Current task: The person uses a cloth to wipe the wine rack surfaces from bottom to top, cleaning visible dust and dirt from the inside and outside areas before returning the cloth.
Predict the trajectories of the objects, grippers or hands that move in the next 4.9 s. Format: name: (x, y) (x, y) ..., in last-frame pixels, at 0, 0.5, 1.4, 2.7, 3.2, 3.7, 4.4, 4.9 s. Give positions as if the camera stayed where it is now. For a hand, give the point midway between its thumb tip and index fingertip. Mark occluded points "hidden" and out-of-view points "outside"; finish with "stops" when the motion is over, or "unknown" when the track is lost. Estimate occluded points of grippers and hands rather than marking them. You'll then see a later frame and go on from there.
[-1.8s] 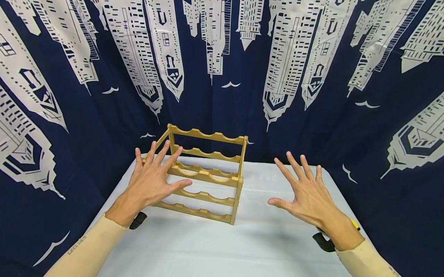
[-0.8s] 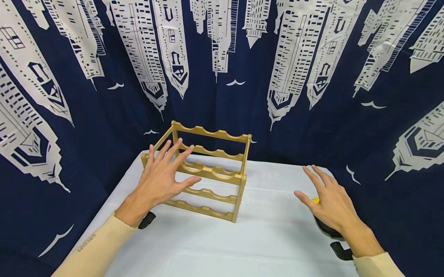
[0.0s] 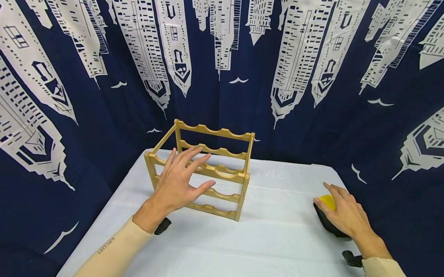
yellow and black cloth: (330, 212) (330, 212) (328, 212) (307, 196) (285, 193) (275, 193) (267, 192) (257, 192)
left hand: (216, 170) (226, 174) (240, 176) (246, 176) (247, 176) stops
right hand: (324, 191) (334, 195) (337, 204) (315, 187) (293, 185) (282, 186) (272, 185) (263, 181)

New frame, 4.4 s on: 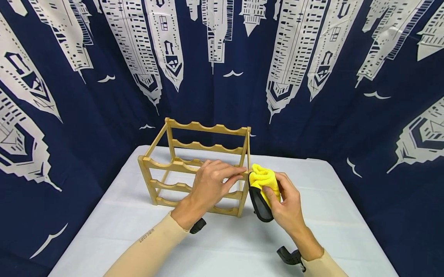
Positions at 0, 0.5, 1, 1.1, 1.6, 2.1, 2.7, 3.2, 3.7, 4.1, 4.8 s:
yellow and black cloth: (262, 191) (252, 191) (248, 204) (247, 208) (244, 221) (244, 221) (246, 200) (250, 189) (251, 190) (250, 199) (245, 221)
right hand: (268, 182) (258, 178) (255, 192) (253, 197) (250, 213) (249, 211) (255, 190) (258, 179) (259, 179) (256, 188) (249, 212)

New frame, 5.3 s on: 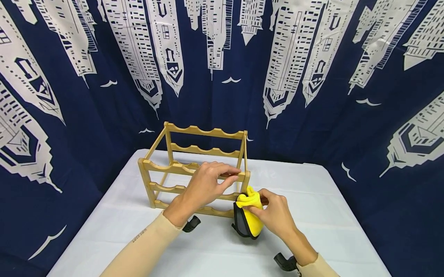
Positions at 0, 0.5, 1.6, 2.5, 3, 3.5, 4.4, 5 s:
wooden wine rack: (196, 169) (196, 169) (199, 171) (204, 171) (212, 171) (223, 172) (229, 173) (232, 173)
yellow and black cloth: (249, 213) (267, 200) (276, 196) (283, 186) (284, 184) (281, 183) (278, 181) (282, 168)
left hand: (244, 176) (250, 175) (254, 180) (244, 189) (240, 193) (238, 195) (229, 195) (221, 192)
right hand: (253, 204) (272, 192) (284, 189) (290, 181) (293, 177) (290, 176) (286, 172) (292, 160)

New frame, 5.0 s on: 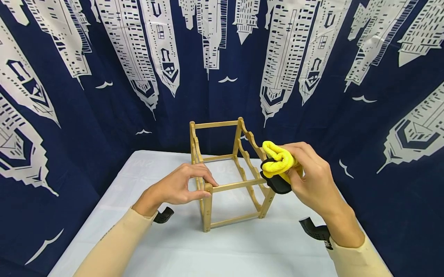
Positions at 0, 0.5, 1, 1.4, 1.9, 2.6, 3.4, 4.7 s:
yellow and black cloth: (279, 167) (250, 181) (228, 192) (224, 193) (238, 192) (264, 185) (257, 187) (224, 193)
right hand: (289, 158) (254, 175) (225, 185) (220, 192) (237, 190) (264, 184) (253, 186) (221, 192)

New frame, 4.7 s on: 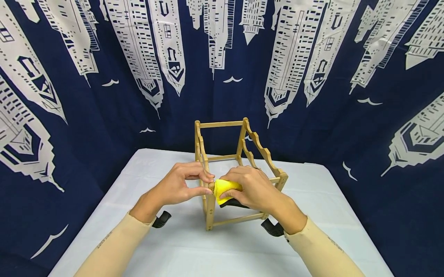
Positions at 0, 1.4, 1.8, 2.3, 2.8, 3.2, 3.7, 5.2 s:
yellow and black cloth: (229, 192) (261, 186) (263, 183) (262, 194) (249, 212) (238, 221) (228, 227) (249, 223)
right hand: (225, 192) (262, 184) (264, 185) (262, 199) (248, 220) (235, 219) (222, 223) (250, 221)

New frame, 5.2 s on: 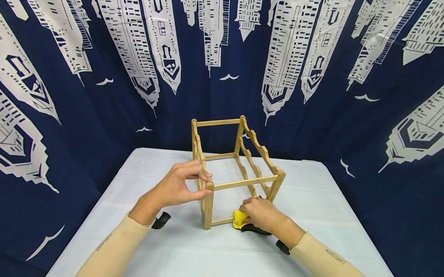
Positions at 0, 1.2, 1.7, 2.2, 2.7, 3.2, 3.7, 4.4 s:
yellow and black cloth: (247, 221) (225, 226) (235, 220) (254, 213) (279, 206) (302, 199) (303, 194) (300, 194)
left hand: (212, 189) (213, 189) (213, 189) (214, 189) (216, 187) (242, 182) (278, 180) (282, 176)
right hand: (248, 219) (221, 224) (233, 217) (254, 206) (279, 196) (302, 189) (306, 185) (303, 183)

